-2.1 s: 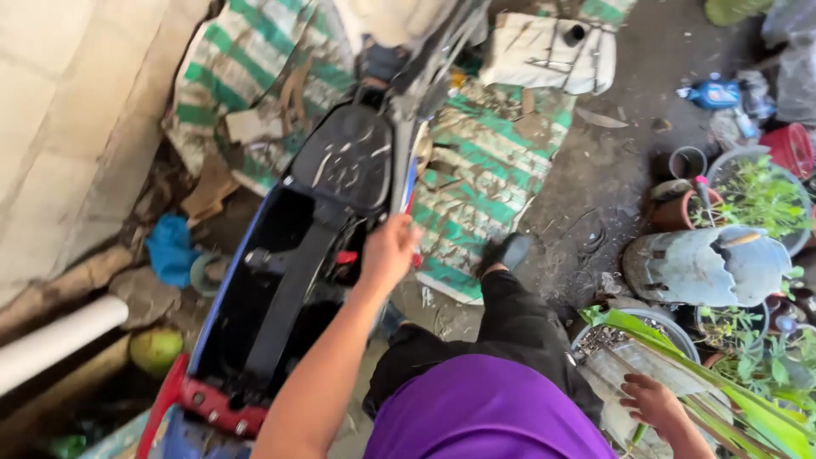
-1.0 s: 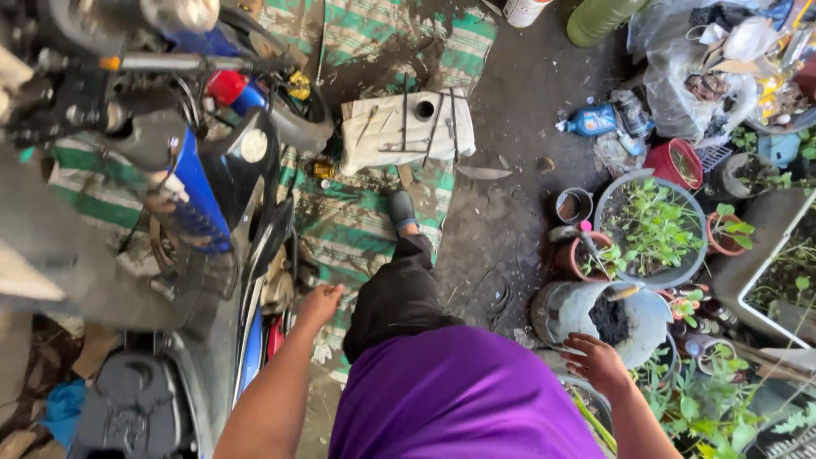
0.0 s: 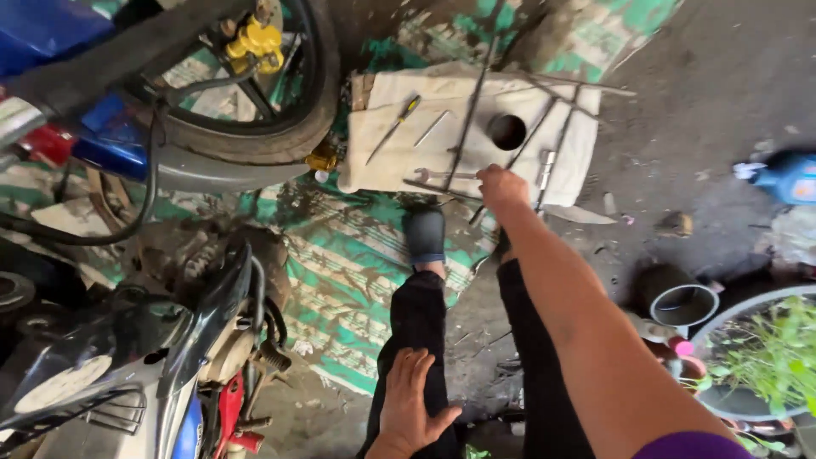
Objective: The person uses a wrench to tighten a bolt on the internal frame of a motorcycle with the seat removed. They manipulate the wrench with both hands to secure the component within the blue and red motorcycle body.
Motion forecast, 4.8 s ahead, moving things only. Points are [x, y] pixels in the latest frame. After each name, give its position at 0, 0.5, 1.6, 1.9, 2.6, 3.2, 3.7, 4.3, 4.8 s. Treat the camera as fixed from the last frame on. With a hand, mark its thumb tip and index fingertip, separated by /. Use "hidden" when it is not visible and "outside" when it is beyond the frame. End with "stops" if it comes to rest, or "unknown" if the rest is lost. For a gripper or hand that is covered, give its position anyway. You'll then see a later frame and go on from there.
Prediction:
silver combination wrench: [450, 175] [447, 175] [537, 339] outside outside outside outside outside outside
left hand: [460, 405]/[433, 357] [464, 404]/[440, 368] [456, 373]/[415, 335] outside outside outside outside outside outside
right hand: [480, 185]/[478, 180] [475, 189]/[480, 177] [540, 332]/[543, 331] outside outside outside outside outside outside

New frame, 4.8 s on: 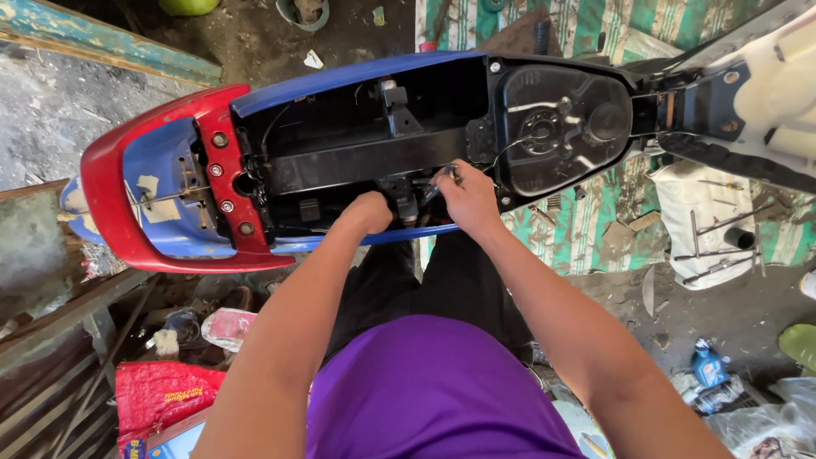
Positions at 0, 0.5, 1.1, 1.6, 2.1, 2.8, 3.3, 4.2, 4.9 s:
silver combination wrench: [442, 182] [434, 183] [432, 192] [431, 190] [421, 194] [402, 201] [410, 232] [414, 200] [410, 197]
left hand: [380, 216]/[380, 224] [384, 213]/[384, 223] [387, 208]/[386, 215] [401, 151]/[373, 133] [400, 133]/[365, 133] [386, 133]/[360, 134] stops
right hand: [441, 180]/[433, 184] [443, 152]/[438, 175] [442, 159]/[442, 181] [438, 154]/[432, 176] [430, 156]/[430, 184] [414, 157]/[415, 186] [430, 237]/[433, 258] [425, 187]/[418, 188] [416, 174]/[409, 176]

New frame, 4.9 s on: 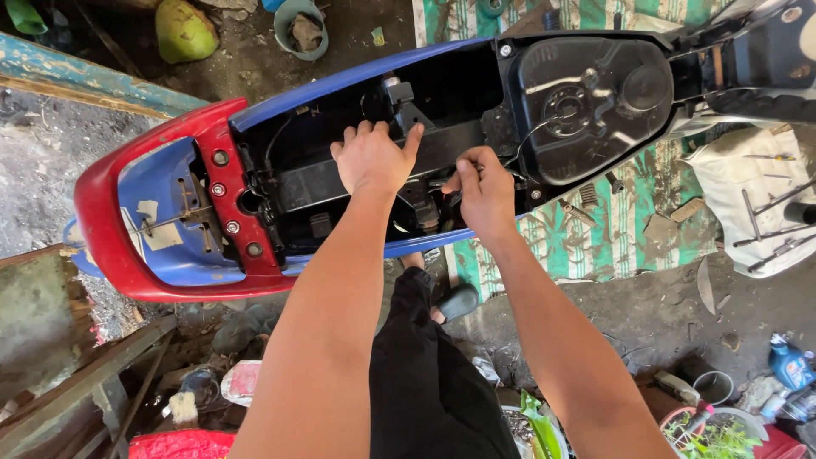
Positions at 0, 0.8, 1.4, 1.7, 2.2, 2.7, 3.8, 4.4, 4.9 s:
silver combination wrench: [459, 190] [449, 190] [463, 196] [475, 232] [469, 232] [459, 240] [450, 176] [450, 184] [479, 239]
right hand: [463, 162]/[454, 166] [455, 140]/[447, 144] [467, 174]/[458, 174] [482, 224]/[473, 228] [480, 231]/[470, 234] [469, 239]/[460, 234] [455, 130]/[446, 133] [454, 148]/[445, 150] [473, 247]/[474, 245]

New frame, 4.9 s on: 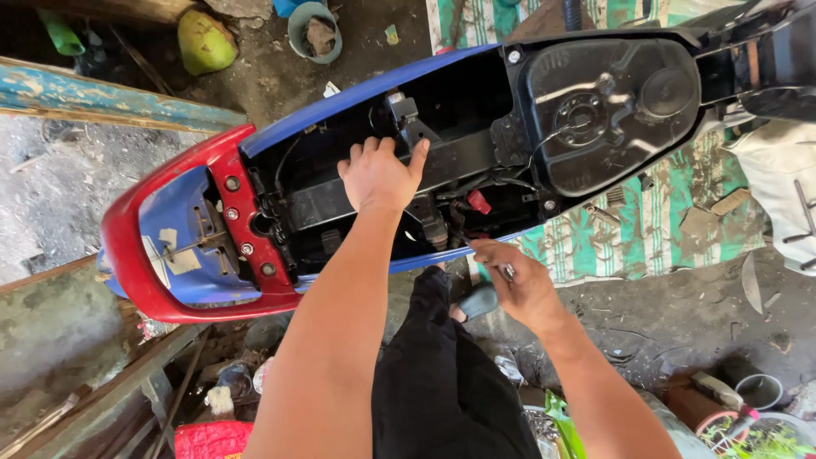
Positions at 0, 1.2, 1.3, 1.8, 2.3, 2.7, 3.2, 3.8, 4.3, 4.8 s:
silver combination wrench: [487, 255] [463, 207] [467, 197] [464, 189] [465, 200] [498, 236] [515, 198] [532, 226] stops
right hand: [481, 264]/[482, 262] [459, 207]/[455, 199] [469, 191]/[468, 178] [459, 178]/[455, 164] [460, 192]/[464, 183] [502, 235]/[505, 229] [507, 193]/[502, 191] [461, 227]/[457, 231] [457, 229]/[456, 232] [459, 229]/[452, 224]

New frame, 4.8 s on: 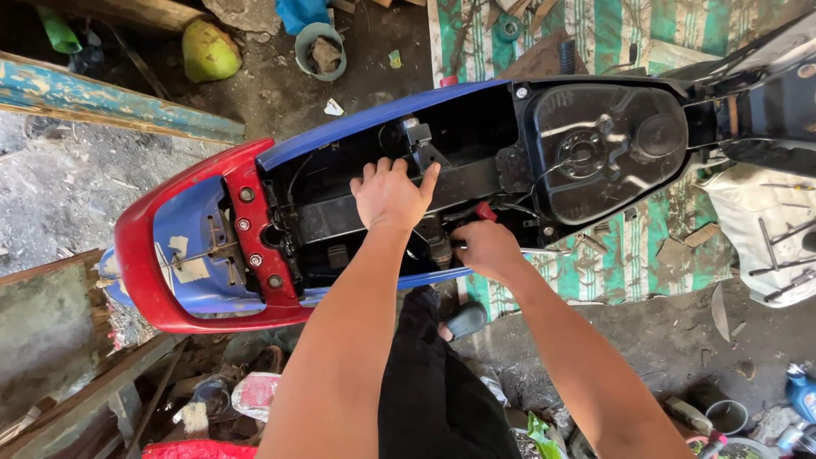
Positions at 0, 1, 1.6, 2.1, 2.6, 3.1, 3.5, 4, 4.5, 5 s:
silver combination wrench: [527, 250] [529, 250] [527, 250] [526, 248] [532, 252] [627, 127] [603, 155] stops
right hand: [457, 250]/[450, 245] [457, 251]/[447, 245] [457, 251]/[450, 247] [455, 253]/[453, 253] [459, 251]/[457, 248] [723, 142]/[684, 144] [634, 195]/[672, 188] [461, 253]/[456, 258] [451, 251]/[447, 255] [450, 252]/[447, 253]

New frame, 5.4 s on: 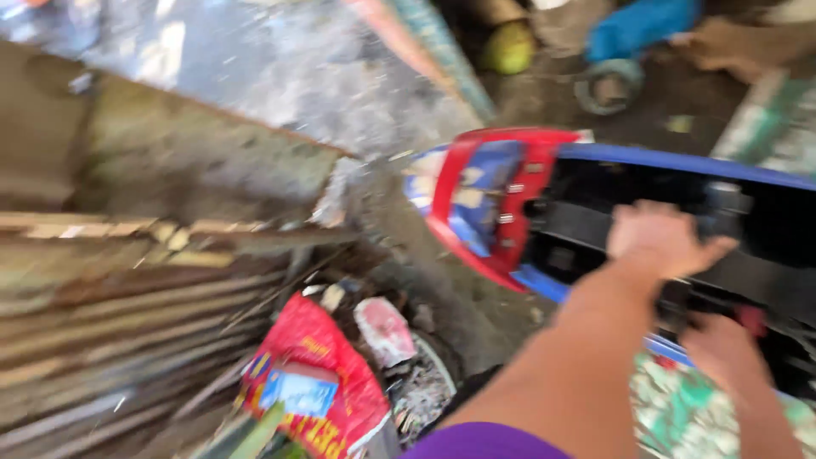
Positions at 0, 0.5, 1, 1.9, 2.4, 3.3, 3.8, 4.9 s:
left hand: [735, 244]/[681, 238] [732, 251]/[684, 238] [724, 251]/[669, 234] stops
right hand: [689, 335]/[674, 332] [679, 346]/[669, 350] [664, 330]/[652, 328] [653, 329]/[648, 322] [656, 323]/[650, 325] [658, 316]/[653, 327] stops

